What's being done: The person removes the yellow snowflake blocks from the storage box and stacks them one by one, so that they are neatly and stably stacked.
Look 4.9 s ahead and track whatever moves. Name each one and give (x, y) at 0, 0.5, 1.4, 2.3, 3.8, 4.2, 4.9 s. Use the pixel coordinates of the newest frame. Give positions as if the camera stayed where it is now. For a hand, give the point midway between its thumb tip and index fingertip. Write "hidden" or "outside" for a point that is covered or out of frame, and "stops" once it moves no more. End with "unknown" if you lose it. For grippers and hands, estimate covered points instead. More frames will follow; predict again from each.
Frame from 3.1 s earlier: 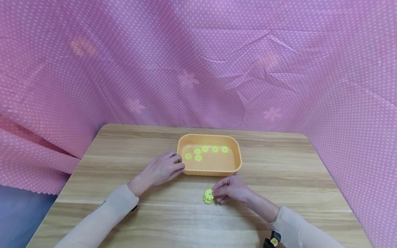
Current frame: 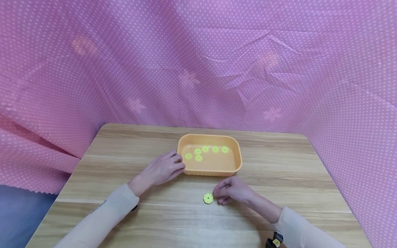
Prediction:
yellow snowflake block: (225, 149) (225, 149) (225, 149) hidden (221, 155) (218, 157) (216, 158)
right hand: (212, 193) (219, 190) (220, 160) (218, 145) (215, 150) (215, 153) (214, 158)

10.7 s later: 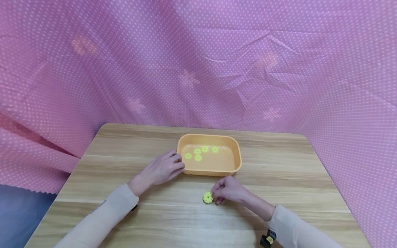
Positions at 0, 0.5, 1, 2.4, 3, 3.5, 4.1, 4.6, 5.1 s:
right hand: (209, 196) (209, 195) (208, 193) (210, 193) (214, 174) (214, 158) (214, 150) (213, 147) (213, 146)

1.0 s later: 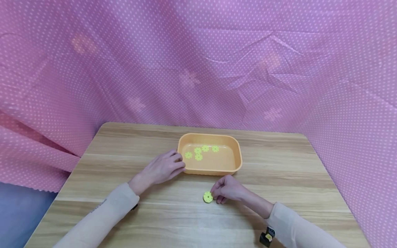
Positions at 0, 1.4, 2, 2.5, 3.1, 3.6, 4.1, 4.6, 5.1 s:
right hand: (209, 195) (211, 195) (215, 177) (215, 161) (215, 151) (214, 149) (214, 147) (212, 149) (210, 152)

